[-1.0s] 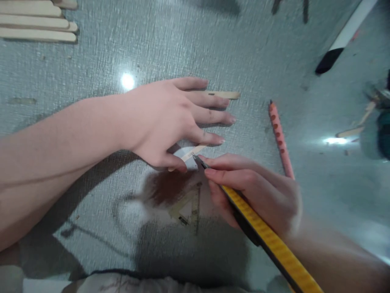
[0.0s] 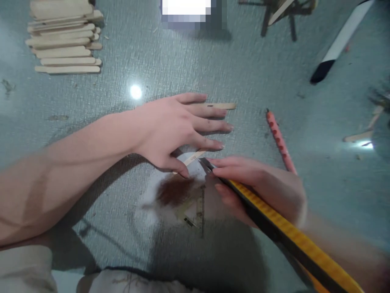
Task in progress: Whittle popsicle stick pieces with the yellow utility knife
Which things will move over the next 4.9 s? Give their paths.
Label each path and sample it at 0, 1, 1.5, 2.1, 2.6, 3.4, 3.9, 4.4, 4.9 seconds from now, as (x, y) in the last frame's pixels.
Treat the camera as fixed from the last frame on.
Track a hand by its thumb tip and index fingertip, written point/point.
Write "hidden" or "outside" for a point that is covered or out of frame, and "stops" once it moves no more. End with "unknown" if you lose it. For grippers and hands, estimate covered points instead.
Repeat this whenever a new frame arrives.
yellow and black utility knife: (274, 226) (296, 234) (334, 230) (309, 222) (293, 219) (299, 231) (244, 201) (243, 199) (238, 197)
notched wooden popsicle stick: (190, 160) (189, 160) (198, 158) (199, 158) (200, 155) (202, 156) (205, 157) (202, 156) (201, 155)
left hand: (186, 175)/(221, 148) (185, 175)/(223, 147) (202, 174)/(181, 154) (190, 173)/(193, 164) (197, 164)/(193, 164) (192, 170)/(199, 164) (199, 179)/(201, 166) (192, 179)/(198, 162) (190, 180)/(195, 164)
right hand: (217, 180)/(212, 176) (232, 186)/(227, 182) (250, 179)/(252, 171) (234, 176)/(244, 167) (232, 184)/(232, 174) (317, 211)/(262, 190) (240, 207)/(230, 170) (237, 198)/(224, 173) (233, 194)/(220, 172)

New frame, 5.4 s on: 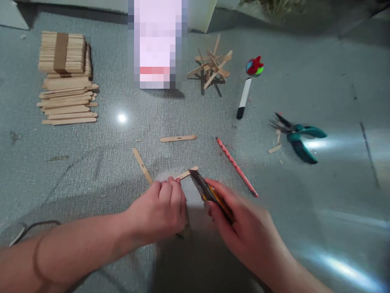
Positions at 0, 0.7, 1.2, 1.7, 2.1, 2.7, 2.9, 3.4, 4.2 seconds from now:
yellow and black utility knife: (219, 202) (211, 207) (211, 209) (205, 205) (194, 190) (192, 187) (191, 186) (191, 187) (194, 188)
right hand: (213, 202)/(204, 182) (211, 207)/(197, 187) (210, 208)/(194, 188) (208, 212)/(194, 189) (206, 210)/(192, 185) (204, 207)/(192, 191) (204, 208)/(192, 192) (203, 206)/(192, 191) (203, 205)/(190, 189)

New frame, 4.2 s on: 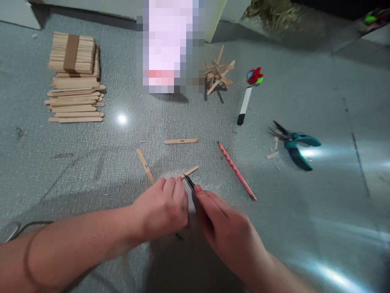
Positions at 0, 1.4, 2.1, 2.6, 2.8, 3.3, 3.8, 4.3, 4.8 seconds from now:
yellow and black utility knife: (195, 190) hidden (193, 91) (211, 140) (217, 175) (262, 218) (236, 228) (227, 222) (220, 224)
left hand: (181, 194)/(181, 187) (177, 191)/(175, 190) (178, 190)/(175, 192) (179, 189)/(175, 189) (178, 188)/(176, 187) (177, 187)/(176, 186) (179, 191)/(177, 187) (181, 188)/(182, 179) (182, 187)/(182, 178)
right hand: (203, 207)/(191, 191) (194, 68)/(186, 65) (192, 91)/(185, 88) (198, 142)/(198, 136) (204, 175)/(210, 155) (236, 191)/(229, 187) (207, 206)/(202, 191) (204, 201)/(198, 184) (199, 204)/(195, 187)

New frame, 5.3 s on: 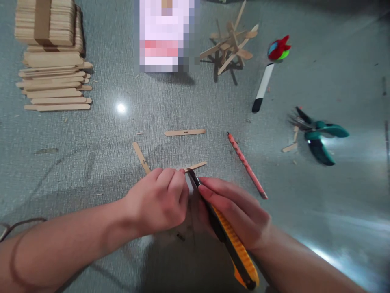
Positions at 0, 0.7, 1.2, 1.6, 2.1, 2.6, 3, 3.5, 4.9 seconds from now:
yellow and black utility knife: (223, 228) (220, 226) (217, 222) (220, 219) (240, 213) (233, 218) (227, 217) (223, 218) (234, 214)
left hand: (184, 187)/(184, 180) (184, 186)/(182, 183) (184, 180)/(180, 185) (181, 176)/(176, 183) (181, 168)/(175, 180) (180, 167)/(175, 179) (182, 170)/(176, 181) (183, 174)/(177, 180) (187, 171)/(180, 178)
right hand: (198, 203)/(197, 190) (202, 206)/(196, 191) (201, 200)/(191, 193) (198, 194)/(191, 191) (211, 190)/(216, 173) (204, 192)/(201, 183) (203, 194)/(201, 183) (201, 194)/(201, 199) (208, 191)/(208, 180)

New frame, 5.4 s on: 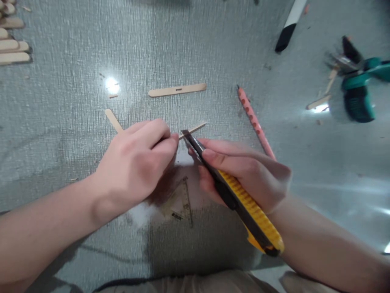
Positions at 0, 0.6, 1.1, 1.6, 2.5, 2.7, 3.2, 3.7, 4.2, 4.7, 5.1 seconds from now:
yellow and black utility knife: (235, 194) (243, 199) (253, 205) (246, 209) (241, 210) (241, 210) (230, 202) (229, 194) (228, 198) (233, 199) (225, 193)
left hand: (171, 137)/(168, 152) (172, 142)/(165, 156) (172, 146)/(165, 160) (173, 147)/(165, 164) (171, 151)/(167, 168) (171, 150)/(164, 165) (172, 149)/(167, 168) (172, 139)/(167, 156) (174, 143)/(169, 155) (178, 146)/(170, 158) (174, 139)/(168, 157)
right hand: (201, 170)/(194, 164) (205, 168)/(203, 157) (210, 176)/(204, 168) (207, 179)/(201, 174) (205, 179)/(200, 174) (205, 178)/(200, 173) (203, 176)/(195, 171) (200, 170)/(194, 167) (200, 174)/(195, 171) (200, 173)/(197, 176) (197, 168)/(201, 181)

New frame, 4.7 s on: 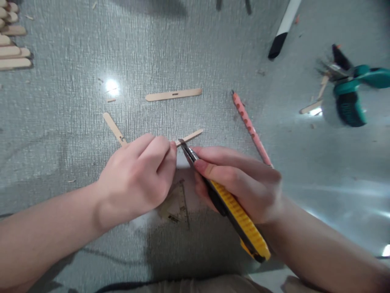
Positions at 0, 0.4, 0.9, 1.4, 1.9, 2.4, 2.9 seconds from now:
yellow and black utility knife: (227, 202) (220, 196) (221, 194) (251, 192) (236, 184) (218, 152) (219, 158)
notched wooden popsicle stick: (180, 142) (179, 142) (179, 141) (177, 147) (176, 151) (172, 151) (182, 157)
left hand: (174, 149)/(167, 160) (171, 143)/(164, 159) (171, 148)/(168, 155) (173, 151)/(160, 166) (162, 159)/(169, 157) (155, 158)/(166, 150) (153, 165)/(176, 157)
right hand: (196, 176)/(192, 179) (193, 171)/(196, 184) (193, 167)/(190, 175) (212, 165)/(216, 148) (207, 159)/(201, 151) (231, 135)/(213, 127) (202, 159)/(198, 140)

